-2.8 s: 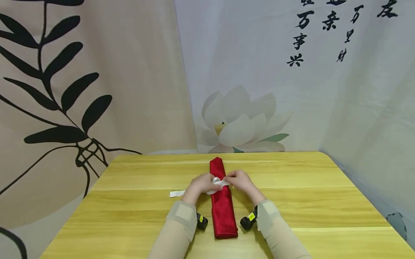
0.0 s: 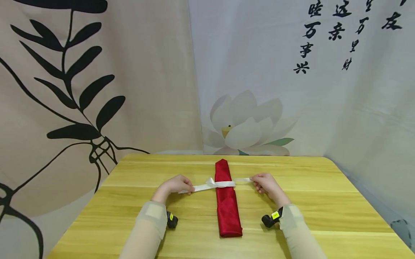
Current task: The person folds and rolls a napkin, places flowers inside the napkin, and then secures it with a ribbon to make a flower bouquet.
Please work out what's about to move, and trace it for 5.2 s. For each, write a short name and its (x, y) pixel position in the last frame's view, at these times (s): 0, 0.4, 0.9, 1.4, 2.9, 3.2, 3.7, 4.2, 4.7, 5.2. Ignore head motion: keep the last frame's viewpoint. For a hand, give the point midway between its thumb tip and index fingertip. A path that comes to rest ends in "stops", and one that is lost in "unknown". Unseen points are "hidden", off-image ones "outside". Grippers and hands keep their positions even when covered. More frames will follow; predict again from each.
white ribbon: (217, 184) (219, 184) (222, 184) stops
left hand: (189, 190) (188, 189) (184, 191) (182, 191) (178, 181) (176, 183) (174, 183) (172, 184) (167, 185) (164, 185)
right hand: (246, 179) (251, 182) (256, 186) (263, 188) (271, 185) (271, 185) (272, 184) (273, 184) (274, 184) (277, 183)

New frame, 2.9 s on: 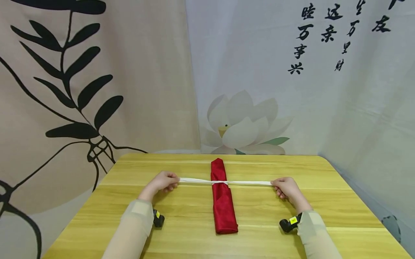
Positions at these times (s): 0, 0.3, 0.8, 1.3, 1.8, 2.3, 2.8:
left hand: (175, 180) (173, 181) (171, 182) (169, 183) (164, 183) (161, 184) (160, 185)

